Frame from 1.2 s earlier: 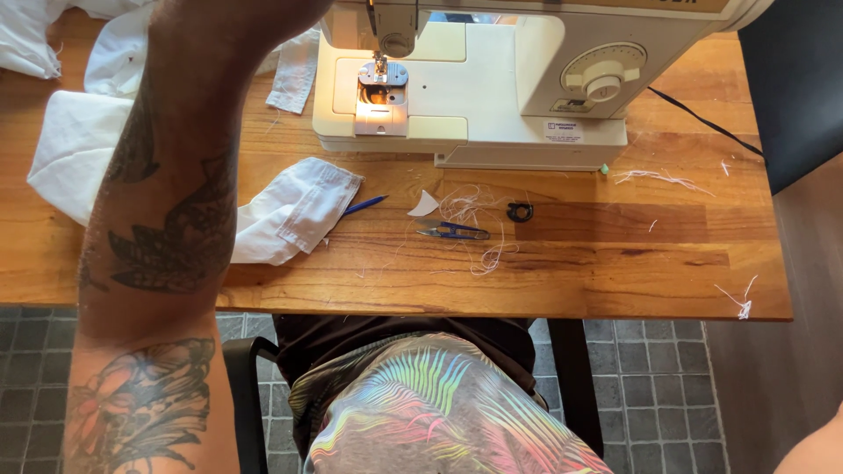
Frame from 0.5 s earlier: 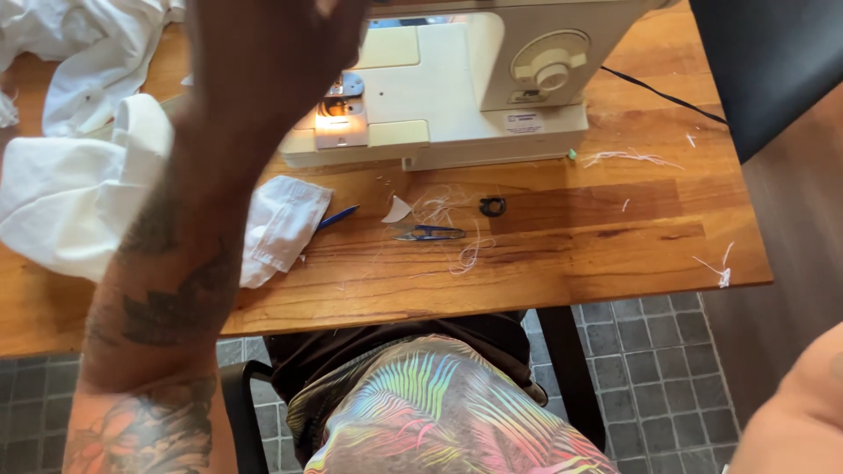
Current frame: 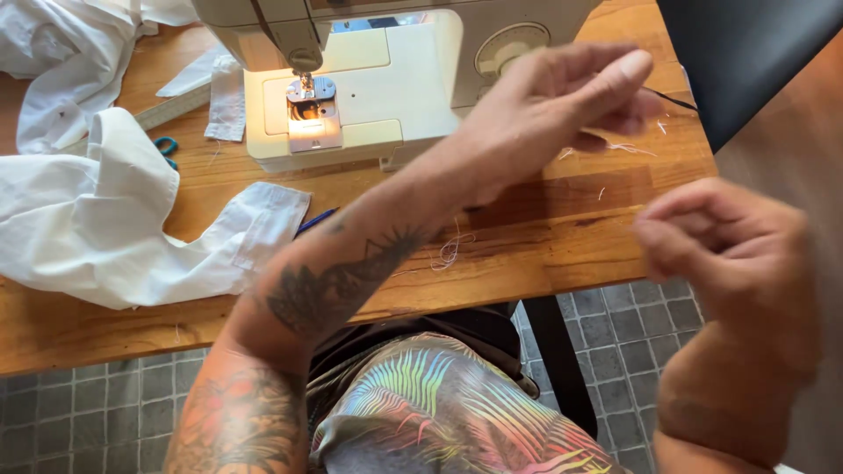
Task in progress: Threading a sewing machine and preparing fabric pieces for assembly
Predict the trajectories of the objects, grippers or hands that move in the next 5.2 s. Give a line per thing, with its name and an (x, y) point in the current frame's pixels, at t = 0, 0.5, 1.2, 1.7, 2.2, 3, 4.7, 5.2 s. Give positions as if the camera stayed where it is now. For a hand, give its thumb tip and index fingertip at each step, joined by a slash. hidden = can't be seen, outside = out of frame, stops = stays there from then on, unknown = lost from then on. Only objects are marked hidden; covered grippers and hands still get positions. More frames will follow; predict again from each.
white sewing thread: hidden (482, 86) (451, 122) (447, 97) (434, 106) (410, 120) hidden hidden
metal bobbin cover slide plate: (315, 134) (315, 134) (315, 134) (315, 134) (292, 129) (302, 110) stops
left hand: (634, 57)/(650, 55) (474, 111)/(501, 126) (419, 135)/(441, 134) (414, 139)/(435, 136) (405, 148)/(419, 135) (383, 135)/(398, 121) (465, 237)/(472, 227) (467, 239)/(471, 227)
right hand: (637, 224)/(643, 221) (529, 204)/(530, 206) (522, 184)/(534, 164) (520, 184)/(529, 163) (412, 144)/(418, 125) (408, 162)/(435, 166) unknown

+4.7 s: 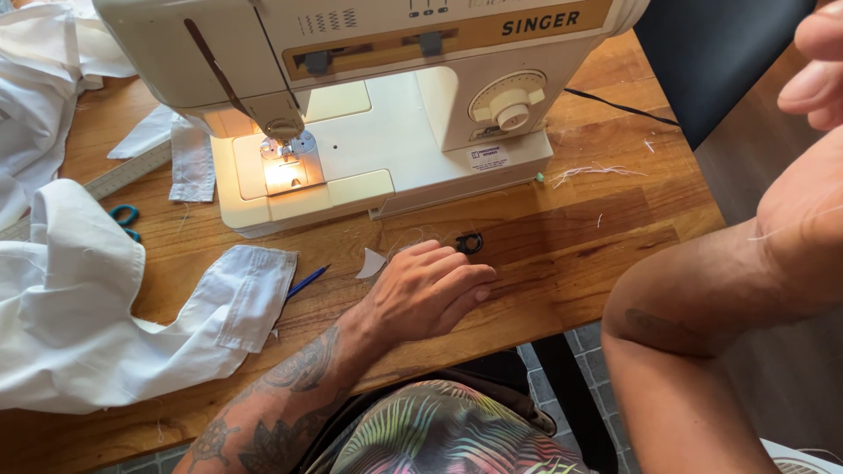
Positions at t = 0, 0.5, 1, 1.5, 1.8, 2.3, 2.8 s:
white sewing thread: hidden hidden hidden (762, 36) (666, 17) (654, 19) hidden

